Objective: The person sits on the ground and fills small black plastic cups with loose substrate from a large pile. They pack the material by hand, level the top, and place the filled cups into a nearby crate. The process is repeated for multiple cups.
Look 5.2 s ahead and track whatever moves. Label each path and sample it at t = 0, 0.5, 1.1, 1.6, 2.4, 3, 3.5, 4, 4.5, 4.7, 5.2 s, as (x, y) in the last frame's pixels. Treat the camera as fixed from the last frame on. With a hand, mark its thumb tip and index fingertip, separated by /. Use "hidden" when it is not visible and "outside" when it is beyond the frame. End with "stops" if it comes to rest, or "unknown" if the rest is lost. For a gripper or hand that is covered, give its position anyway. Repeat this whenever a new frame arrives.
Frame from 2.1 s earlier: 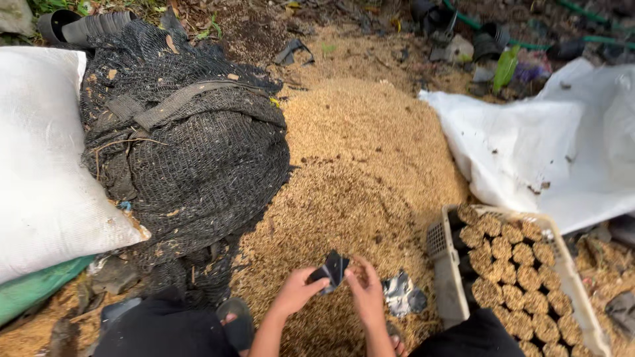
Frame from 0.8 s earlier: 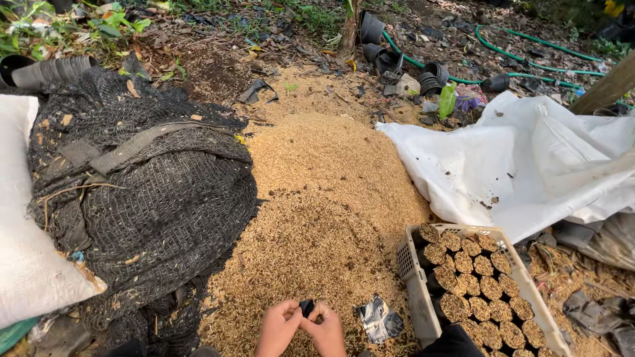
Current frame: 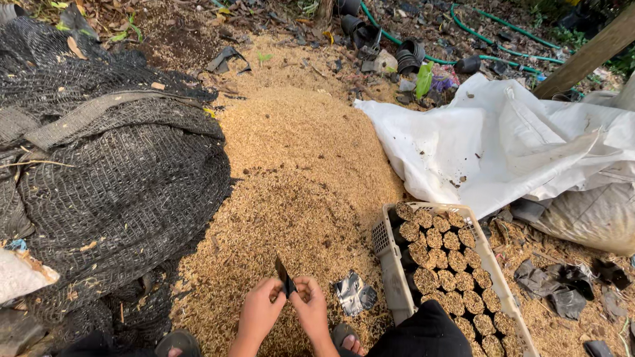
small black plastic planting bag: (285, 279) (282, 283) (289, 286) (284, 296) (279, 305) (285, 303) (274, 306) (274, 310) (279, 309) (277, 314) (275, 318)
left hand: (283, 293)/(281, 289) (276, 294)/(274, 287) (270, 295)/(268, 289) (266, 299)/(266, 286) (269, 294)/(266, 295) (269, 303)/(260, 278) (263, 305)/(266, 293) (263, 302)/(264, 300) (268, 312)/(261, 300) (267, 305)/(260, 302) (265, 310)/(268, 319)
right hand: (293, 291)/(294, 284) (295, 286)/(291, 284) (305, 297)/(306, 292) (298, 299)/(301, 291) (283, 301)/(297, 291) (287, 301)/(299, 295) (285, 311)/(284, 295) (280, 310)/(283, 303) (287, 303)/(291, 293) (281, 307)/(285, 297) (280, 308)/(288, 298)

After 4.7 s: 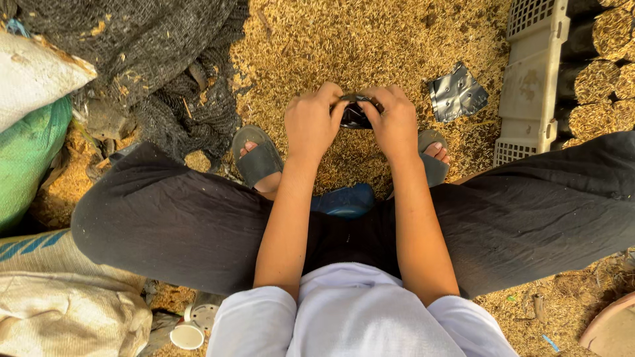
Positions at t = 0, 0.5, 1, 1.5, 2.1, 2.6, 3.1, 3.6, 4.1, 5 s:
small black plastic planting bag: (356, 111) (353, 115) (307, 95) (286, 115) (309, 100) (331, 100) (318, 113) (317, 112) (314, 108) (310, 111)
left hand: (344, 99)/(336, 96) (342, 106)/(345, 116) (300, 110)/(291, 86) (276, 128)/(271, 110) (301, 116)/(296, 92) (324, 122)/(321, 89) (314, 125)/(308, 94) (311, 128)/(309, 98) (306, 122)/(298, 97) (408, 164)/(407, 131)
right hand: (362, 104)/(367, 92) (360, 105)/(370, 93) (320, 184)/(318, 181) (338, 52)/(357, 13) (338, 149)/(331, 121) (343, 86)/(334, 94) (324, 118)/(325, 99) (334, 122)/(327, 110) (333, 118)/(336, 111) (424, 79)/(394, 55)

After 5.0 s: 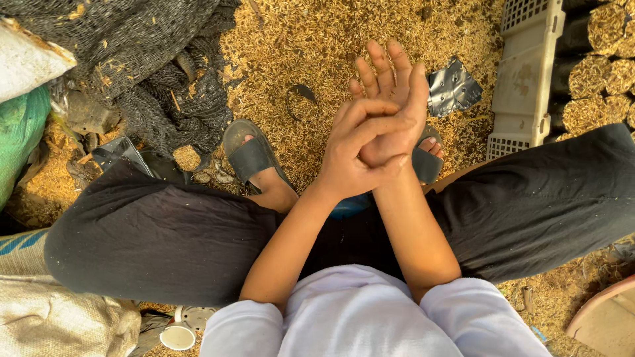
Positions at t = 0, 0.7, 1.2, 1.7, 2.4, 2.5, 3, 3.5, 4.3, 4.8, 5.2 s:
left hand: (405, 156)/(405, 122) (410, 165)/(419, 146) (408, 169)/(416, 151) (404, 171)/(408, 153) (399, 170)/(401, 154) (399, 170)/(401, 154) (400, 168)/(402, 155) (396, 169)/(399, 158) (399, 170)/(401, 154) (394, 161)/(392, 125) (301, 94)/(282, 79)
right hand: (422, 68)/(391, 44) (434, 84)/(399, 64) (430, 84)/(398, 63) (424, 85)/(388, 65) (417, 88)/(384, 69) (417, 87)/(384, 68) (417, 88)/(385, 67) (419, 87)/(387, 66) (420, 86)/(386, 67) (465, 75)/(428, 57) unknown

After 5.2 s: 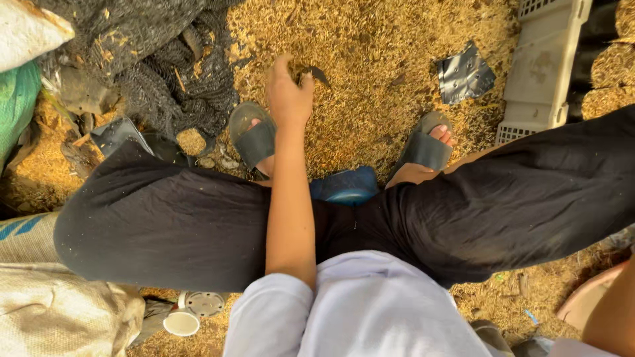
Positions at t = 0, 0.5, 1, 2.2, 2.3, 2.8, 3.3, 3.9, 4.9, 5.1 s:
small black plastic planting bag: (312, 81) (316, 81) (322, 93) (319, 95) (312, 94) (321, 95) (324, 91) (321, 90) (324, 95) (327, 99)
left hand: (306, 76)/(287, 59) (312, 83)/(301, 67) (313, 93)/(303, 84) (313, 86)/(308, 87) (303, 82)/(297, 88) (312, 95)/(307, 102) (320, 85)/(306, 73) (318, 72)/(316, 75) (317, 83)/(317, 79) (319, 83)/(318, 80)

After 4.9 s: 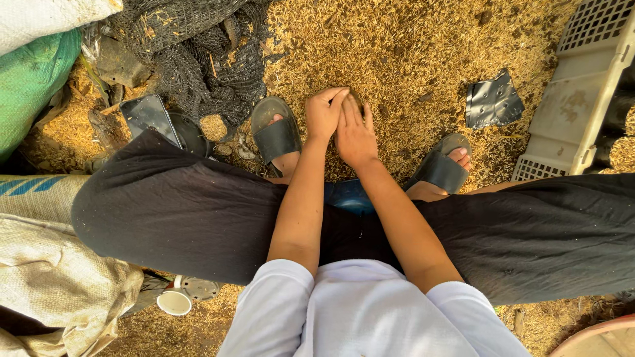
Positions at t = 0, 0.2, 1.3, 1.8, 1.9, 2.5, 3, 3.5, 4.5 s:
small black plastic planting bag: (350, 102) (352, 106) (346, 102) (344, 103) (344, 103) (345, 102) (338, 103) (337, 104) (345, 104)
left hand: (345, 89)/(346, 85) (347, 89)/(347, 87) (341, 84)/(341, 81) (330, 79)/(328, 77) (320, 83)/(309, 65) (329, 96)/(329, 87) (321, 94)/(320, 87) (332, 98)/(321, 106) (340, 113)/(333, 125)
right hand: (344, 129)/(343, 100) (345, 131)/(340, 102) (363, 115)/(363, 106) (373, 90)/(374, 80) (391, 99)/(407, 87) (361, 100)/(361, 94) (350, 95)/(351, 92) (347, 130)/(339, 98) (367, 133)/(343, 117)

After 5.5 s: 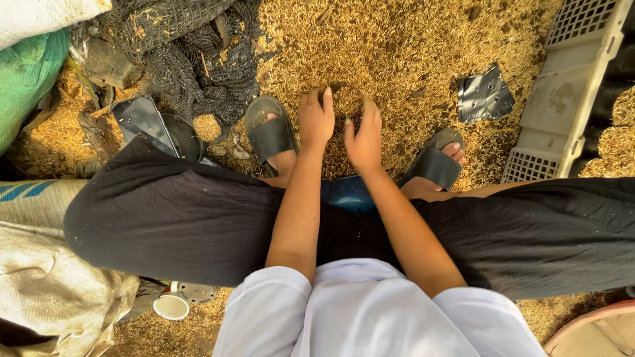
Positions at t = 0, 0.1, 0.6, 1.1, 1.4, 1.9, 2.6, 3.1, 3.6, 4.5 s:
left hand: (328, 87)/(318, 85) (331, 83)/(326, 77) (339, 87)/(342, 81) (320, 72)/(337, 76) (319, 75)/(325, 79) (335, 76)/(336, 73) (339, 93)/(339, 91) (327, 89)/(330, 84) (324, 88)/(324, 88) (332, 85)/(332, 80)
right hand: (345, 117)/(362, 90) (336, 127)/(350, 93) (331, 144)/(335, 104) (349, 95)/(352, 93) (343, 102)/(347, 79) (338, 117)/(332, 86) (340, 137)/(336, 108) (336, 132)/(329, 104) (342, 130)/(358, 104) (339, 119)/(333, 94)

